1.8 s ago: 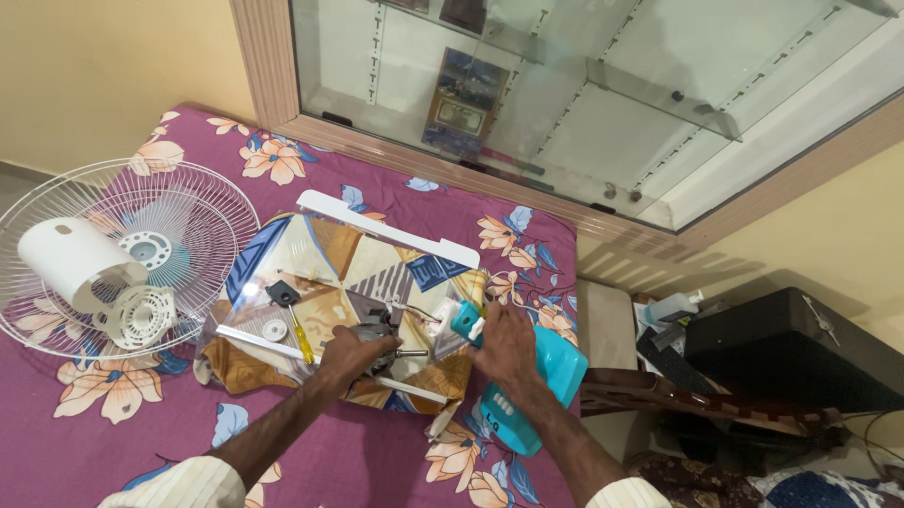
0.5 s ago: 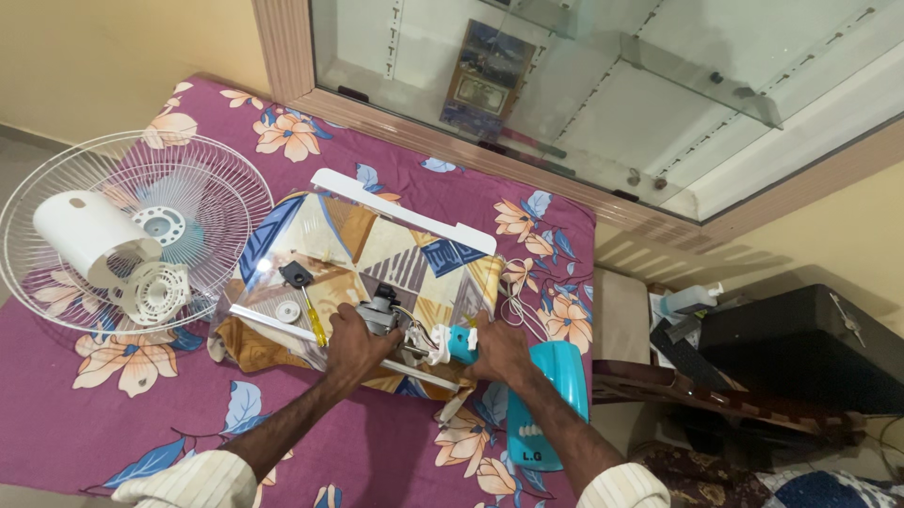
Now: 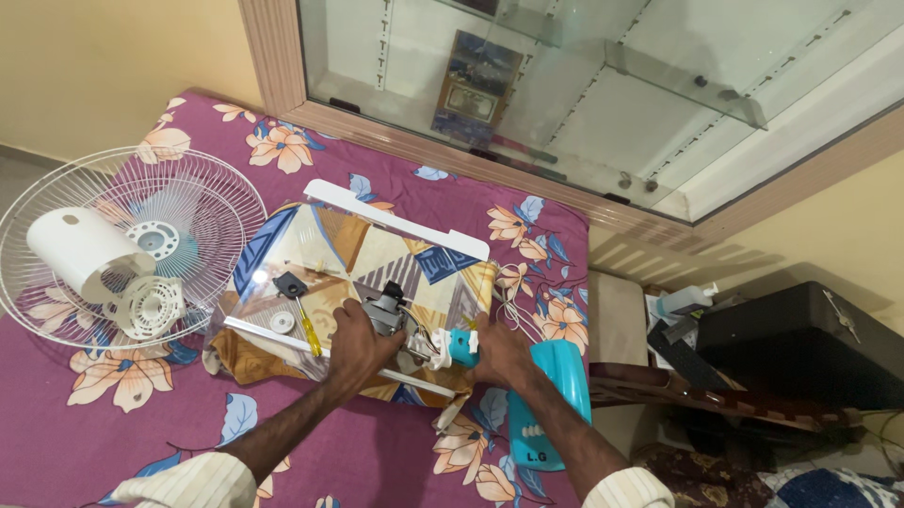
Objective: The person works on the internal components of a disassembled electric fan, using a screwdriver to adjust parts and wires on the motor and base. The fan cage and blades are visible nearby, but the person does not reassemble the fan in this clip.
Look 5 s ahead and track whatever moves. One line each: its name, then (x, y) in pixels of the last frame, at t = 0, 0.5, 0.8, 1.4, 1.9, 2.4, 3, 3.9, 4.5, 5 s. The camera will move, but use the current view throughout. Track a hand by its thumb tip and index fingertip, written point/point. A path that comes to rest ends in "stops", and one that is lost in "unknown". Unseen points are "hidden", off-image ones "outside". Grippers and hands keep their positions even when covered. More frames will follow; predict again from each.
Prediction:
grey metal fan motor: (384, 310) (387, 305) (380, 298) (377, 301) (374, 302) (375, 311) (372, 318) (368, 332) (361, 344) (369, 341)
teal fan base with stand: (537, 392) (535, 394) (528, 412) (545, 409) (534, 394) (530, 386) (517, 391) (514, 389) (517, 385) (527, 388)
yellow-handled screwdriver: hidden hidden hidden hidden (449, 306) (443, 306) (438, 312) (444, 316) (442, 330) (451, 331)
left hand: (402, 334)/(356, 311) (408, 331)/(360, 305) (407, 318)/(357, 299) (405, 324)/(351, 297) (407, 323)/(351, 306) (392, 316)/(351, 313) (388, 324)/(347, 314) (393, 335)/(378, 331) (381, 341)/(371, 342) (390, 337)/(389, 320)
right hand: (467, 380)/(482, 319) (468, 376)/(486, 321) (468, 374)/(489, 319) (473, 377)/(478, 319) (458, 358)/(469, 300) (454, 360)/(462, 301) (444, 370)/(454, 312) (443, 370)/(450, 317) (446, 380)/(451, 330) (457, 379)/(463, 339)

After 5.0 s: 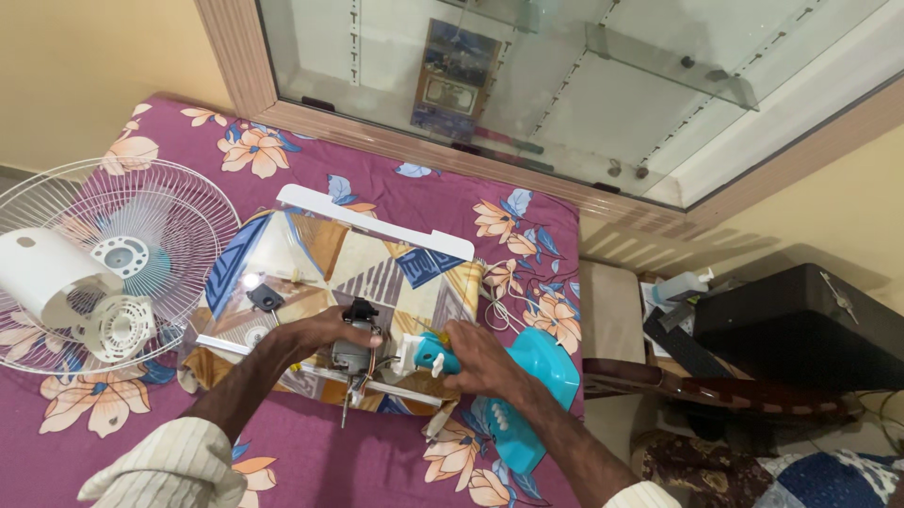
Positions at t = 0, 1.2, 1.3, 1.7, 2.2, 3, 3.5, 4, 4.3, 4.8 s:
grey metal fan motor: (355, 349) (391, 327) (388, 328) (384, 328) (377, 327) (374, 325) (371, 323) (373, 317) stops
teal fan base with stand: (518, 389) (528, 329) (528, 331) (525, 326) (519, 333) (516, 338) (517, 332) (516, 307) (515, 322) (513, 321)
yellow-handled screwdriver: (439, 334) (459, 338) (457, 342) (451, 355) (441, 364) (438, 364) (453, 336) (440, 327) (433, 320) (412, 337)
left hand: (375, 344)/(376, 325) (389, 346)/(410, 335) (381, 348)/(403, 342) (379, 367)/(397, 355) (369, 363)/(389, 350) (364, 361)/(388, 343) (359, 334)/(362, 294) (376, 319)/(365, 287) (377, 319)/(373, 286) (368, 314)/(370, 285)
right hand: (447, 383)/(452, 341) (477, 339)/(471, 320) (474, 337)/(470, 325) (466, 341)/(467, 336) (458, 352)/(461, 351) (459, 361)/(452, 348) (451, 364)/(448, 315) (462, 344)/(443, 304) (450, 350)/(444, 304) (387, 356)/(402, 332)

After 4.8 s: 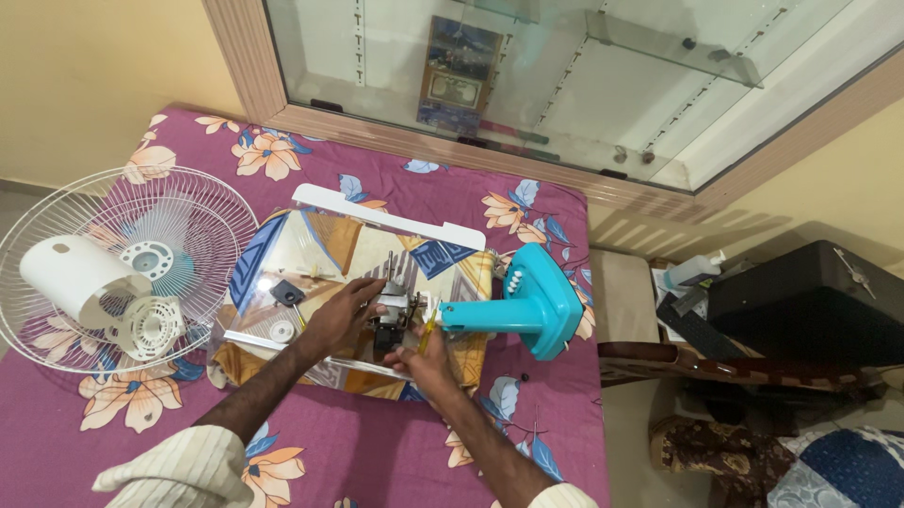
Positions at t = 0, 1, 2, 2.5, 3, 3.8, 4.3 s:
grey metal fan motor: (391, 310) (388, 304) (387, 302) (385, 296) (379, 293) (382, 287) (383, 284)
yellow-handled screwdriver: (428, 329) (442, 320) (443, 317) (443, 316) (427, 314) (435, 310) (440, 303)
left hand: (385, 307)/(385, 279) (385, 323)/(372, 319) (386, 337)/(383, 325) (383, 321)/(382, 317) (374, 315)/(371, 311) (376, 308)/(369, 303) (380, 304)/(373, 300)
right hand: (405, 348)/(418, 325) (410, 332)/(425, 328) (406, 322)/(416, 324) (409, 325)/(417, 319) (399, 324)/(412, 318) (397, 306)/(402, 309) (403, 299)/(418, 305)

